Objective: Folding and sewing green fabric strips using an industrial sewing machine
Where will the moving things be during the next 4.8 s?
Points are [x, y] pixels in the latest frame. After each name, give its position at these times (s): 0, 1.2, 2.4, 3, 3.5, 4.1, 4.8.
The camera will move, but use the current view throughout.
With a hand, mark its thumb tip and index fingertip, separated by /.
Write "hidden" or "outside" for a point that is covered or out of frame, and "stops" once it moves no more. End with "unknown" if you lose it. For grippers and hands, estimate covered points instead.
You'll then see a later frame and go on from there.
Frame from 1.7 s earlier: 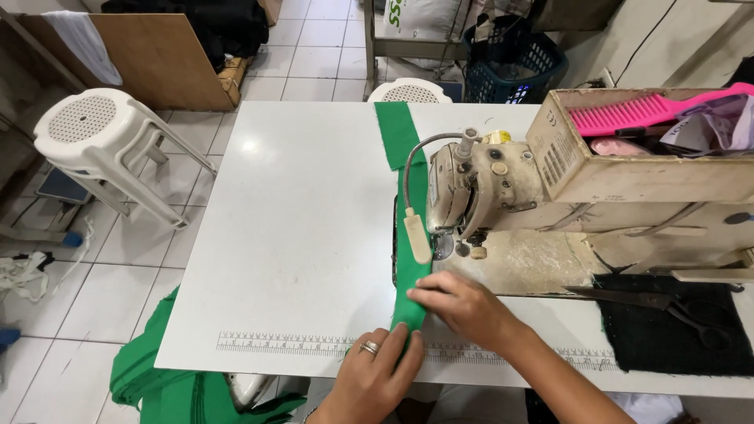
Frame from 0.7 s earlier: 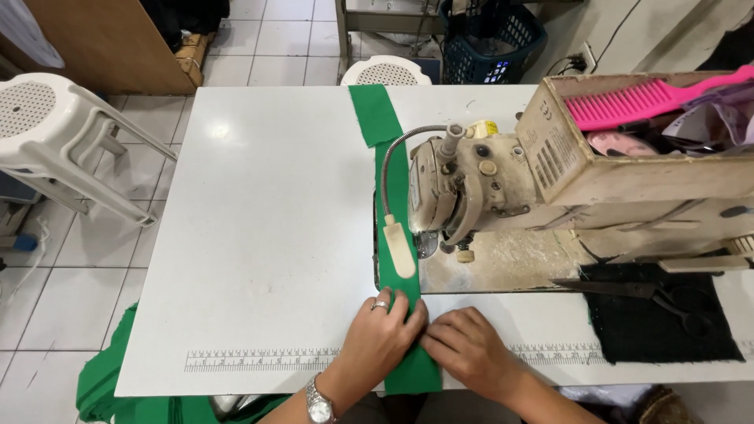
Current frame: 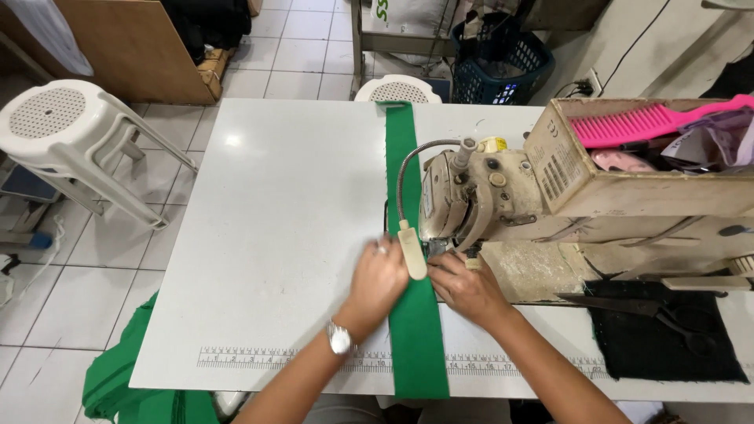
green fabric strip: [412, 289] [402, 289] [413, 284] [404, 280] [411, 286] [409, 264] [407, 281]
left hand: [405, 261]/[406, 253] [422, 388]/[428, 372] [407, 268]/[408, 259] [409, 347]/[416, 356] [436, 373]/[437, 375] [415, 307]/[424, 290] [441, 338]/[439, 345]
right hand: [429, 277]/[426, 276] [434, 351]/[417, 338] [428, 277]/[424, 276] [427, 283]/[417, 275] [435, 350]/[425, 338] [434, 323]/[426, 317] [436, 282]/[420, 274]

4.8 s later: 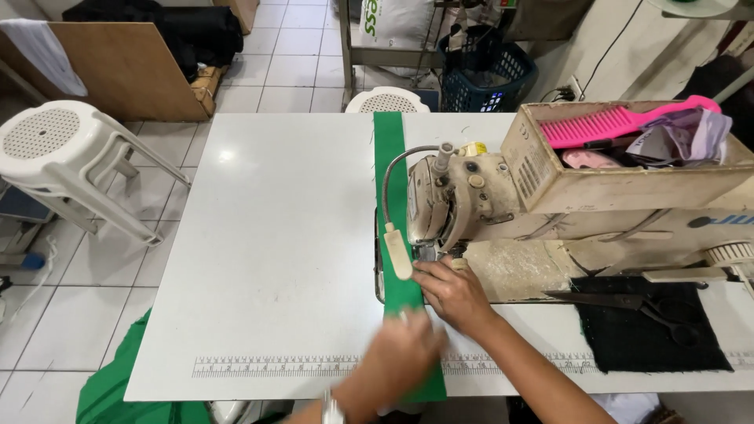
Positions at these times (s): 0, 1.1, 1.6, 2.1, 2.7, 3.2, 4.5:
green fabric strip: [399, 283] [399, 284] [399, 285] [404, 265] [398, 281] [393, 282] [398, 264]
left hand: [433, 336]/[432, 343] [441, 389]/[435, 351] [412, 331]/[417, 312] [410, 280]/[410, 271] [454, 394]/[426, 385] [401, 351]/[407, 342] [405, 284]/[401, 284]
right hand: [427, 283]/[412, 275] [427, 352]/[411, 334] [419, 356]/[413, 350] [423, 307]/[414, 297] [425, 284]/[414, 276] [417, 304]/[402, 295] [418, 302]/[412, 297]

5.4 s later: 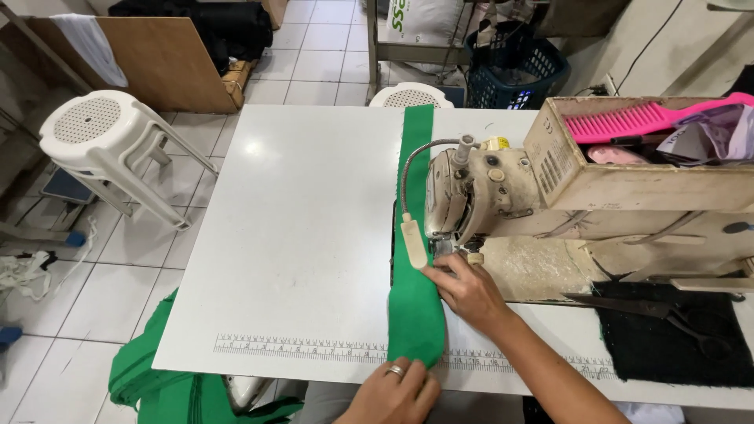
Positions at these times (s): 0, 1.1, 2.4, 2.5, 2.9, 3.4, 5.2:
green fabric strip: [411, 273] [415, 273] [412, 206] [412, 207] [412, 203] [414, 207] [409, 184]
left hand: [429, 375]/[425, 382] [436, 374]/[454, 362] [437, 319]/[436, 274] [422, 288]/[432, 286] [423, 289]/[429, 289] [424, 297]/[428, 301] [197, 335]/[201, 336]
right hand: [436, 278]/[424, 267] [446, 326]/[431, 314] [433, 282]/[429, 275] [432, 278]/[429, 275] [437, 288]/[428, 280] [433, 306]/[440, 302] unknown

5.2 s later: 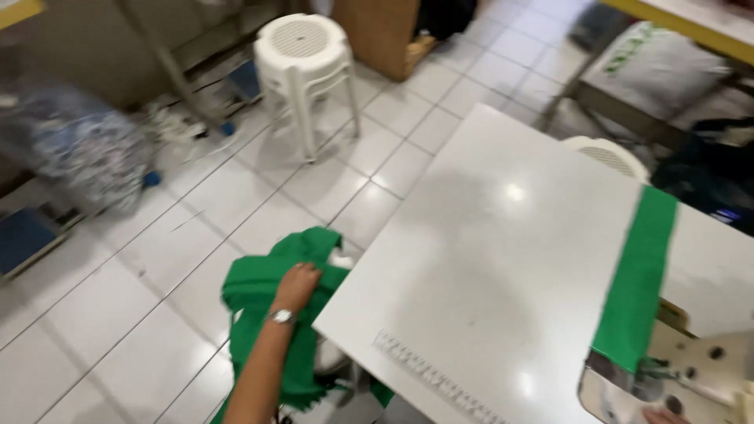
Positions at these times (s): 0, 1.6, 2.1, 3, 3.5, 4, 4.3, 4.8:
green fabric strip: [289, 277] hidden hidden outside outside outside outside outside

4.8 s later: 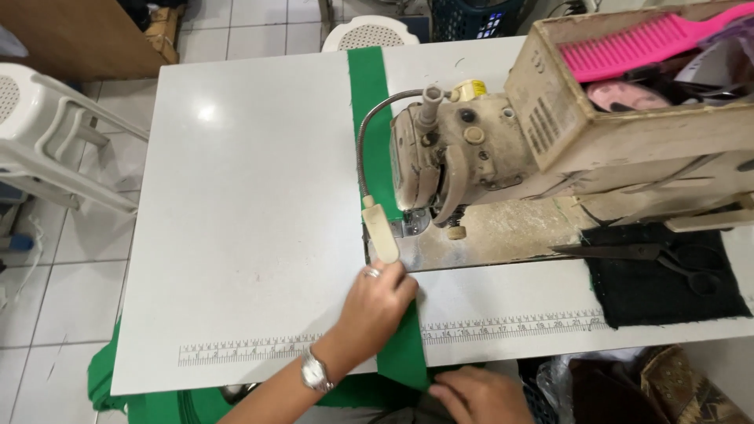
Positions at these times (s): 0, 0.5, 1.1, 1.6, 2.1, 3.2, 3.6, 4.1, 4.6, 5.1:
green fabric strip: [404, 351] [396, 352] [398, 313] [405, 291] [401, 276] [388, 277] [395, 265] [404, 285] [405, 273] [380, 272]
left hand: [403, 288]/[404, 291] [404, 293]/[402, 274] [404, 251]/[400, 229] [408, 233]/[396, 194] [449, 361]/[441, 347] [427, 352]/[430, 341] [416, 296]/[420, 277] [401, 263]/[406, 249] [400, 252]/[406, 247] [378, 331]/[384, 334]
right hand: [434, 384]/[438, 379] [416, 331]/[409, 314] [417, 285]/[410, 269] [421, 250]/[411, 235] [431, 246]/[415, 220] [416, 316]/[404, 304] [427, 335]/[418, 325] [422, 280]/[410, 275] [418, 244]/[408, 233] [415, 245]/[403, 231]

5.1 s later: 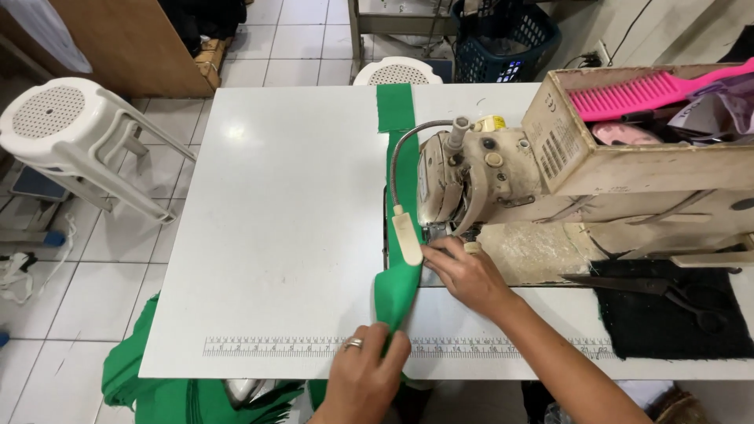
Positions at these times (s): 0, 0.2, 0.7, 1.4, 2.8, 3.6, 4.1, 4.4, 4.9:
green fabric strip: [398, 285] [397, 285] [409, 280] [416, 285] [407, 272] [412, 255] [414, 269] [410, 274] [403, 272]
left hand: [393, 336]/[399, 340] [389, 335]/[396, 327] [422, 340]/[431, 323] [418, 270]/[422, 264] [419, 342]/[421, 332] [418, 285]/[425, 273] [411, 243]/[411, 235] [465, 397]/[444, 367] [391, 335]/[399, 333]
right hand: [432, 265]/[421, 250] [423, 277]/[406, 268] [433, 339]/[432, 332] [435, 287]/[427, 279] [428, 309]/[413, 303] [432, 300]/[424, 296] [431, 260]/[428, 262] [432, 260]/[422, 249] [421, 268]/[413, 261]

